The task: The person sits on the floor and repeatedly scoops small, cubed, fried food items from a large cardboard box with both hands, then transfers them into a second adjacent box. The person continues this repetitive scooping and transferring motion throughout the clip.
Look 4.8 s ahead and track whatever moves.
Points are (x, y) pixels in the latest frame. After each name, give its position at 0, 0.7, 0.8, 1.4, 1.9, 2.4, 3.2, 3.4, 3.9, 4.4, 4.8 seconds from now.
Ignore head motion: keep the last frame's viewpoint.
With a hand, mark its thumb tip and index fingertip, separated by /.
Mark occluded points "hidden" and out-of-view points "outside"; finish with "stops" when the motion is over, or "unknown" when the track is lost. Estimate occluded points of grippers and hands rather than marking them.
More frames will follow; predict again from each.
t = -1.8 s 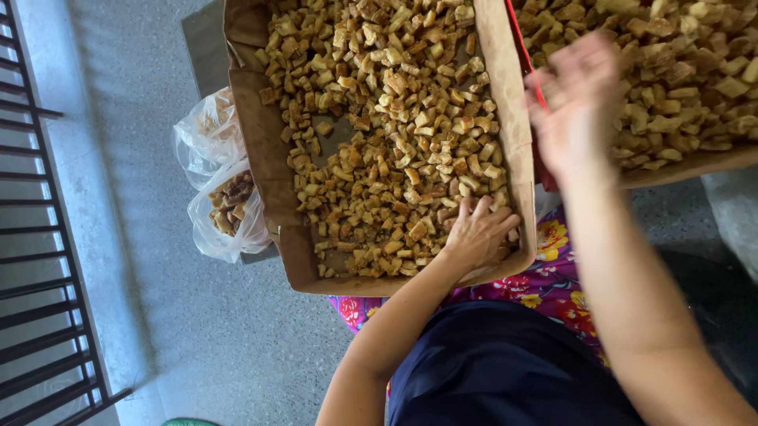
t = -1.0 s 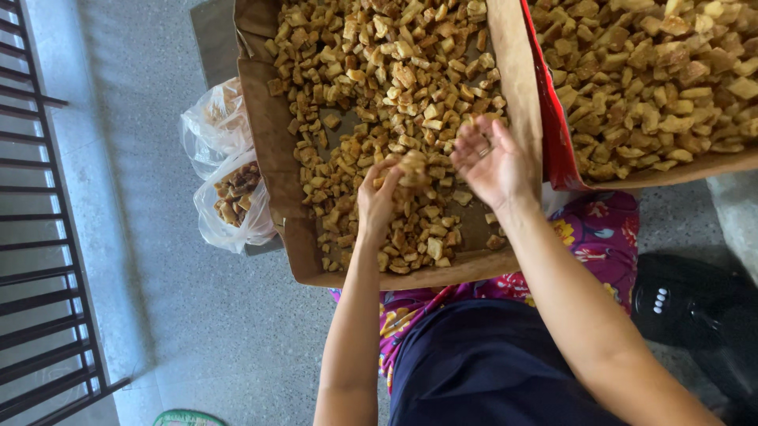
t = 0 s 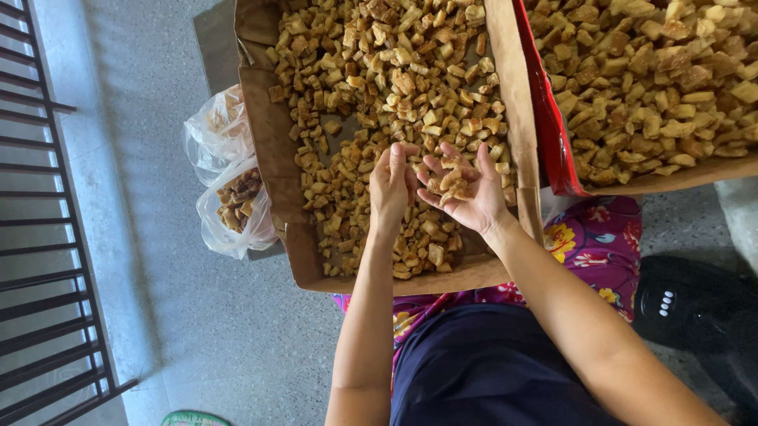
handful of fried food cubes: (452, 181) (453, 182) (453, 182) (458, 174) (458, 183) (454, 182) (462, 175) (465, 172) (466, 171) (458, 177) (456, 181)
left hand: (398, 147)/(418, 150) (407, 183)/(380, 159) (420, 199)/(393, 165) (397, 206)/(390, 189) (434, 165)/(436, 159) (390, 162)/(403, 144) (387, 165)/(377, 151) (424, 182)/(397, 148) (412, 224)/(400, 193) (422, 185)/(419, 155) (435, 187)/(442, 147)
right hand: (488, 144)/(445, 147) (491, 143)/(448, 141) (489, 143)/(446, 142) (495, 142)/(457, 140) (490, 143)/(448, 144) (490, 141)/(446, 141) (488, 141)/(456, 142) (486, 143)/(462, 139) (478, 151)/(462, 138) (498, 141)/(457, 139) (484, 147)/(454, 146)

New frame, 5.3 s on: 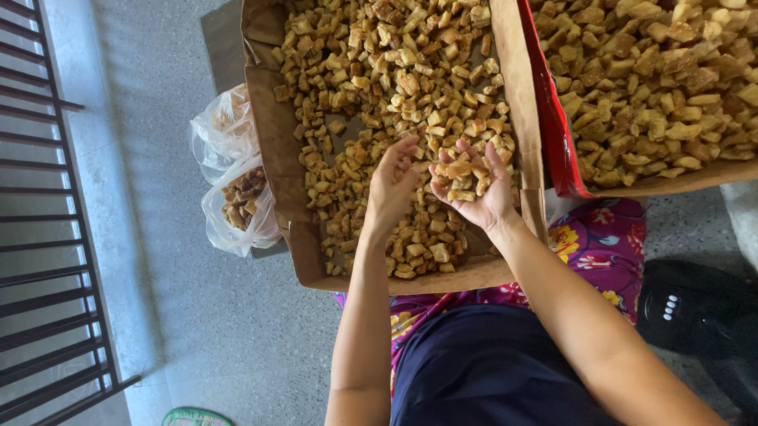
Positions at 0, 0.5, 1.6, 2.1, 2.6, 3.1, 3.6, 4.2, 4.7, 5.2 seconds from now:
handful of fried food cubes: hidden hidden hidden hidden hidden hidden (464, 186) (470, 181) (461, 175) (486, 167)
left hand: (419, 171)/(417, 140) (473, 171)/(478, 149) (459, 274)/(433, 215) (441, 253)/(422, 213) (467, 245)/(473, 212) (458, 174)/(456, 151) (439, 150)/(446, 130) (453, 190)/(453, 170) (442, 179)/(443, 154) (420, 153)/(417, 134)

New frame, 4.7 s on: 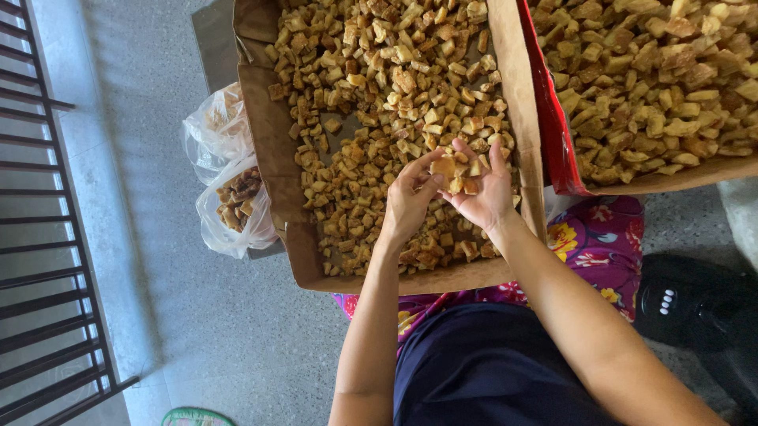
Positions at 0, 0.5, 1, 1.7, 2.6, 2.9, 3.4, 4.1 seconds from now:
handful of fried food cubes: (457, 173) (482, 164) (477, 163) (465, 174) (461, 180) (467, 177) (470, 171) hidden
left hand: (438, 177)/(439, 152) (416, 151)/(412, 131) (422, 198)/(416, 172) (450, 140)/(465, 136) (449, 180)/(448, 170) (451, 175)/(452, 152) (401, 181)/(384, 160) (428, 212)/(386, 173)
right hand: (502, 141)/(459, 142) (513, 132)/(483, 130) (514, 132)/(480, 124) (486, 144)/(446, 149) (479, 150)/(451, 152) (477, 149)/(454, 149) (485, 143)/(466, 143) unknown

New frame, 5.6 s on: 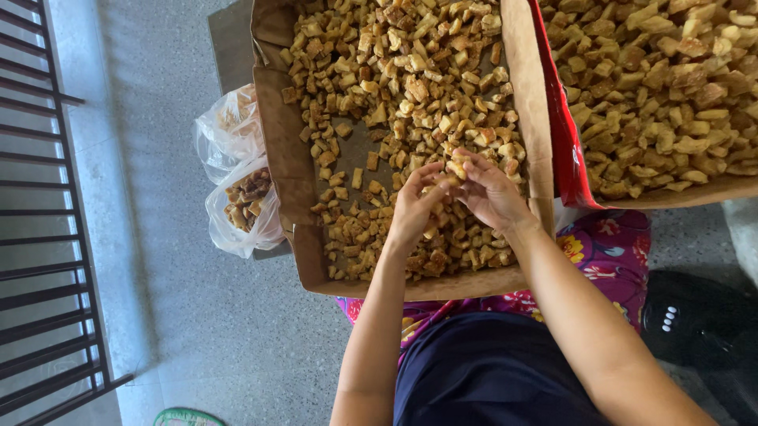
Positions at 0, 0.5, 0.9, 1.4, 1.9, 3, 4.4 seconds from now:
handful of fried food cubes: (456, 170) (452, 176) (448, 182) (444, 179) (446, 178) (466, 188) (472, 187)
left hand: (447, 182)/(437, 164) (434, 176)/(442, 168) (446, 180)/(442, 174) (438, 178)/(431, 174) (440, 181)/(439, 174) (439, 157)/(446, 140) (462, 196)/(455, 165)
right hand: (468, 166)/(457, 154) (478, 158)/(460, 162) (466, 166)/(455, 178) (469, 165)/(448, 165) (474, 164)/(452, 162) (499, 151)/(452, 151) (505, 150)/(464, 155)

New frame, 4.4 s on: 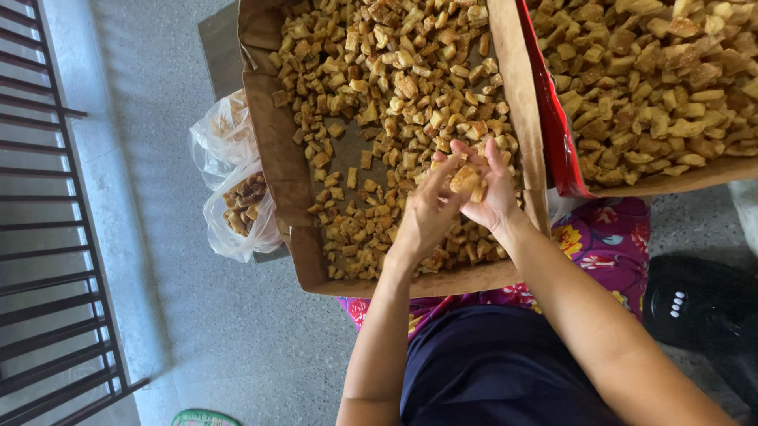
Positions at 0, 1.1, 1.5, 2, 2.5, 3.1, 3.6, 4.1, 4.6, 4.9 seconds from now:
handful of fried food cubes: (467, 180) (471, 169) (466, 177) (464, 174) (456, 184) (459, 191) (468, 176) (475, 165) hidden hidden
left hand: (456, 189)/(448, 159) (419, 198)/(419, 187) (444, 167)/(442, 149) (434, 157)/(443, 151) (441, 173)/(442, 149) (445, 178)/(448, 162) (445, 178)/(444, 153) (382, 237)/(341, 209) (436, 246)/(400, 198) (450, 190)/(439, 168)
right hand: (498, 141)/(457, 148) (505, 135)/(471, 136) (492, 139)/(456, 143) (484, 144)/(457, 145) (466, 153)/(441, 160) (460, 162)/(447, 170) (479, 150)/(453, 153) (488, 140)/(479, 129) unknown

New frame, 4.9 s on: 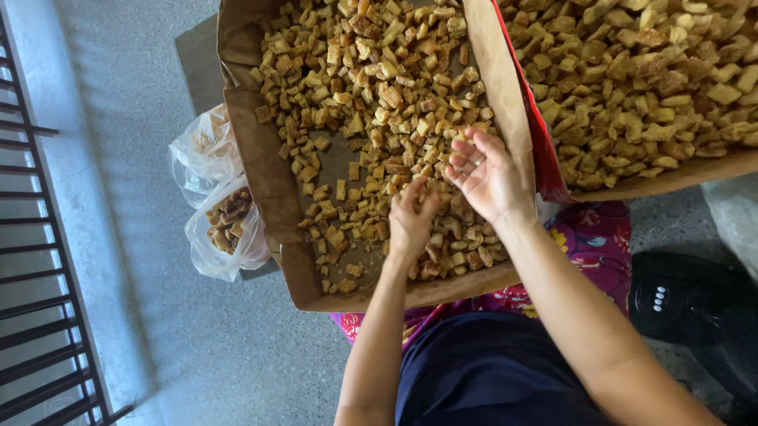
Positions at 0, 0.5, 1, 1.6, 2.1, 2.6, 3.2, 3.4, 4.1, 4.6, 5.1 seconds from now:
handful of fried food cubes: hidden (451, 181) (448, 183) (455, 188) (451, 194) (460, 185) (506, 173) (494, 168) (484, 167) (468, 182) (454, 186)
left hand: (435, 198)/(423, 176) (419, 163)/(429, 159) (397, 169)/(409, 155) (426, 164)/(452, 145) (431, 182)/(425, 176) (368, 193)/(382, 189) (233, 204)/(223, 194) (325, 196)/(323, 182) (429, 215)/(424, 206) (431, 158)/(451, 152) (435, 171)/(433, 155)
right hand: (480, 131)/(471, 134) (474, 150)/(442, 153) (473, 152)/(438, 152) (479, 156)/(443, 167) (464, 160)/(434, 166) (473, 155)/(453, 161) (539, 150)/(505, 148) (528, 146)/(495, 142) (517, 139)/(484, 133) (494, 147)/(458, 146) (465, 164)/(447, 169)

